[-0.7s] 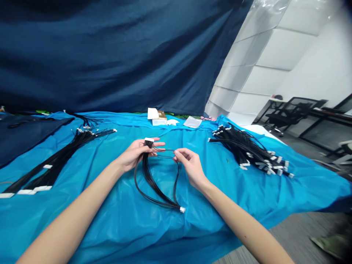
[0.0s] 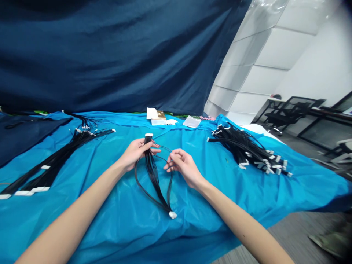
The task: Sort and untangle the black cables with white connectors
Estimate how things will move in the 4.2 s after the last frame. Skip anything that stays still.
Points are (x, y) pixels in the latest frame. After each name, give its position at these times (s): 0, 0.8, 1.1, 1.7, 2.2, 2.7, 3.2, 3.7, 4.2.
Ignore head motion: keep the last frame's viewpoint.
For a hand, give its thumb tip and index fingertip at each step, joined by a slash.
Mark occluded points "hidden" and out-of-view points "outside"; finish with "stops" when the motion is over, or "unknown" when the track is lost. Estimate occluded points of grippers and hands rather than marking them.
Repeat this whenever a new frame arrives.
black cable harness with white connectors: (156, 180) (150, 172) (147, 173) (153, 180) (185, 154) (240, 143) (239, 137) hidden hidden
left hand: (156, 143)/(157, 144) (137, 135)/(141, 133) (139, 135)/(141, 135) (158, 146)/(151, 156) (157, 144)/(163, 150) (156, 148)/(157, 150) (150, 145)/(151, 146) (148, 144)/(149, 146) (121, 135)/(119, 134)
right hand: (171, 153)/(172, 156) (153, 196)/(142, 176) (153, 189)/(141, 177) (168, 183)/(157, 184) (206, 160)/(203, 167) (243, 146)/(246, 143) (247, 135)/(244, 137) (241, 140)/(244, 134) (182, 138)/(180, 134)

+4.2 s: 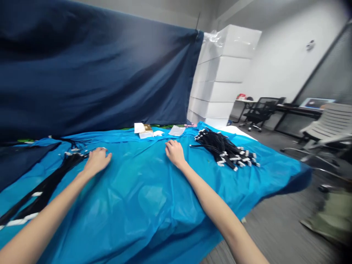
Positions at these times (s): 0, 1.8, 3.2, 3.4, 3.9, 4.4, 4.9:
black cable harness with white connectors and loose wire ends: hidden hidden (144, 191) (143, 193) (152, 207) (150, 205) (149, 199)
right hand: (167, 148)/(165, 145) (165, 151)/(163, 142) (138, 189)/(141, 197) (138, 185)/(141, 195) (145, 167)/(147, 173) (148, 164)/(150, 169) (153, 162)/(152, 160)

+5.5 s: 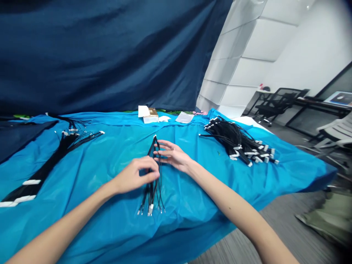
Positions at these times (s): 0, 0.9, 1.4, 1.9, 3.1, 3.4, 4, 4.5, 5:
black cable harness with white connectors and loose wire ends: (153, 180) (156, 156) (149, 156) (151, 156) (146, 163) (145, 163) (149, 146) (149, 153) (150, 152)
left hand: (159, 174)/(159, 176) (139, 153)/(135, 151) (123, 143)/(124, 142) (123, 142)/(127, 138) (126, 141)/(123, 122) (124, 141)/(116, 114) (128, 141)/(119, 118) (131, 144)/(125, 127) (134, 148)/(129, 121)
right hand: (159, 153)/(158, 142) (176, 145)/(171, 145) (167, 151)/(166, 150) (171, 140)/(169, 144) (166, 165)/(163, 164) (163, 164)/(159, 165) (170, 142)/(166, 142) (168, 144)/(162, 141) (165, 153)/(164, 155)

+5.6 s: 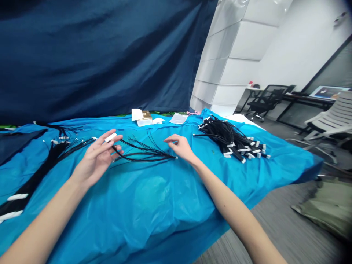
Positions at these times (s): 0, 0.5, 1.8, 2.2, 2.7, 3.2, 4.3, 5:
black cable harness with white connectors and loose wire ends: (145, 154) (143, 156) (144, 161) (144, 160) (149, 157) (149, 157) (145, 158) (140, 157)
left hand: (115, 143)/(116, 131) (114, 140)/(113, 132) (126, 152)/(125, 152) (128, 152)/(127, 153) (129, 153)/(128, 154) (127, 150)/(125, 155) (122, 150)/(130, 140) (112, 145)/(105, 133)
right hand: (169, 145)/(162, 143) (164, 163)/(164, 158) (161, 153)/(162, 151) (163, 156)/(165, 157) (165, 140)/(165, 141) (168, 136)/(168, 139) (159, 154)/(158, 154) (162, 154)/(165, 155)

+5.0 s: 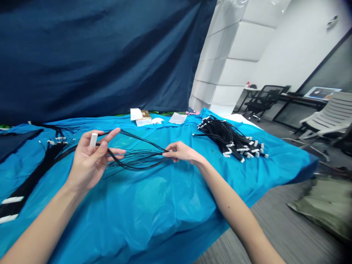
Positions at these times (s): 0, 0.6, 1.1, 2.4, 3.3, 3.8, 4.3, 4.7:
black cable harness with white connectors and loose wire ends: (140, 157) (140, 145) (148, 138) (161, 182) (160, 183) (161, 184) (164, 186) (165, 187)
left hand: (112, 145)/(105, 133) (101, 140)/(102, 136) unknown
right hand: (162, 154)/(165, 155) (172, 134)/(176, 125) (189, 121)/(177, 121) (159, 143)/(157, 143) (166, 136)/(164, 140) (164, 139)/(162, 144) (159, 144)/(155, 147) (161, 145)/(156, 147)

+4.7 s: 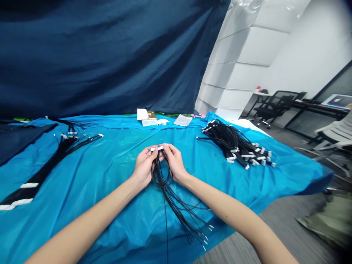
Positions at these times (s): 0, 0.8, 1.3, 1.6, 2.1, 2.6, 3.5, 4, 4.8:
black cable harness with white connectors and loose wire ends: (166, 186) (165, 188) (165, 188) (165, 188) (165, 190) (168, 183) (171, 178) (168, 182) (175, 186)
left hand: (158, 149)/(157, 147) (161, 148)/(157, 146) (161, 149)/(159, 149) (153, 146)/(161, 147) (151, 149)/(159, 147) (164, 156)/(165, 150) (160, 151)/(159, 151) (156, 156)/(170, 149) (158, 163)/(172, 154)
right hand: (164, 145)/(159, 147) (160, 146)/(157, 148) (161, 144)/(151, 153) (163, 143)/(151, 152) (155, 150)/(151, 157) (163, 143)/(159, 146) (166, 142)/(161, 147) (160, 147)/(158, 156) (154, 161)/(150, 165)

